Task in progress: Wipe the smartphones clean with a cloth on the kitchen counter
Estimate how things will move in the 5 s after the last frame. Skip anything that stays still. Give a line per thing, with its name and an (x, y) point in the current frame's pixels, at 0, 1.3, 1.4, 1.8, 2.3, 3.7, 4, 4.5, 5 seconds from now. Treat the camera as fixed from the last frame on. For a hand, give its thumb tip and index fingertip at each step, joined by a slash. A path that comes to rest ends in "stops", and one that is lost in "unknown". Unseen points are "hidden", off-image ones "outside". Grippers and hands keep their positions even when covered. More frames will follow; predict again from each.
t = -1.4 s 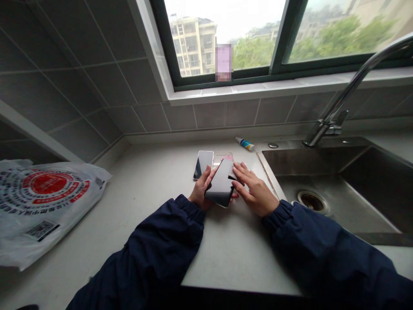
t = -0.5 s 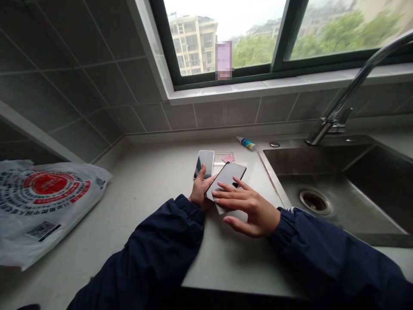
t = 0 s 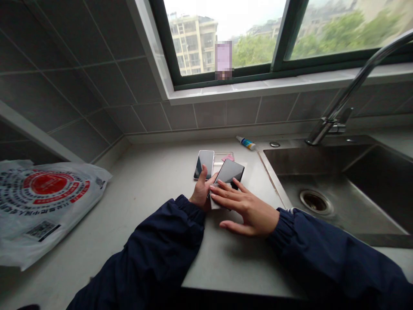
small white wiping cloth: (218, 197) (217, 186) (217, 186) (224, 179) (236, 168) (230, 177) (222, 187) (240, 168) (241, 163)
left hand: (204, 164)/(230, 171) (200, 167)/(235, 176) (201, 167)/(236, 177) (205, 168)/(236, 173) (216, 170)/(240, 177) (207, 164)/(231, 166) (205, 163)/(231, 167) (210, 164)/(232, 166) (217, 172)/(240, 179)
right hand: (223, 224)/(210, 196) (219, 224)/(208, 192) (220, 220)/(209, 190) (222, 206)/(213, 181) (229, 191)/(224, 169) (229, 197)/(220, 182) (227, 214)/(213, 197) (233, 185)/(228, 168) (235, 181)/(234, 159)

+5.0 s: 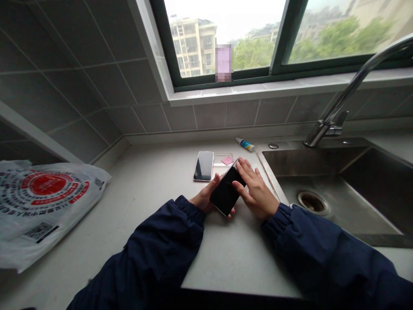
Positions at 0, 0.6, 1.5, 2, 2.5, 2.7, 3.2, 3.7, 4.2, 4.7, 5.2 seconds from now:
small white wiping cloth: (241, 164) (226, 180) (240, 169) (241, 168) (242, 169) (244, 168) (247, 182) (247, 181) (238, 176) (228, 172) (219, 183)
left hand: (217, 173)/(239, 180) (213, 166)/(235, 173) (212, 167)/(232, 169) (213, 167)/(233, 172) (219, 171)/(231, 173) (227, 179)/(230, 172) (236, 193)/(230, 168) (236, 190)/(226, 167) (233, 186)/(233, 171) (217, 169)/(238, 176) (213, 170)/(239, 182)
right hand: (235, 182)/(234, 160) (225, 203)/(214, 182) (241, 187)/(228, 174) (243, 181)/(230, 176) (240, 181)/(238, 161) (241, 176)/(241, 161) (240, 174)/(237, 171) (243, 173)/(238, 168) (233, 189)/(229, 163) (222, 209)/(220, 175) (222, 217)/(210, 191)

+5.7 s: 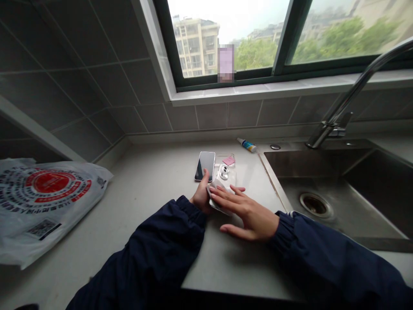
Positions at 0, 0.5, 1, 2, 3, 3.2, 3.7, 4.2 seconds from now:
white-backed smartphone: (223, 189) (226, 193) (227, 196) stops
small white wiping cloth: (214, 192) (223, 180) (233, 169) (231, 171) stops
left hand: (208, 169)/(243, 189) (212, 172)/(240, 180) (218, 171)/(251, 190) (220, 172)/(247, 184) stops
right hand: (222, 230)/(209, 195) (224, 207)/(219, 178) (231, 190)/(232, 165) (229, 192)/(229, 169) unknown

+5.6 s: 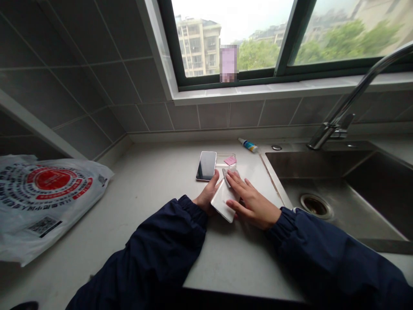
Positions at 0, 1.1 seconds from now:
small white wiping cloth: (228, 177) (212, 198)
left hand: (219, 169)/(242, 175) (208, 168)/(241, 177)
right hand: (227, 202)/(225, 174) (228, 228)/(211, 207)

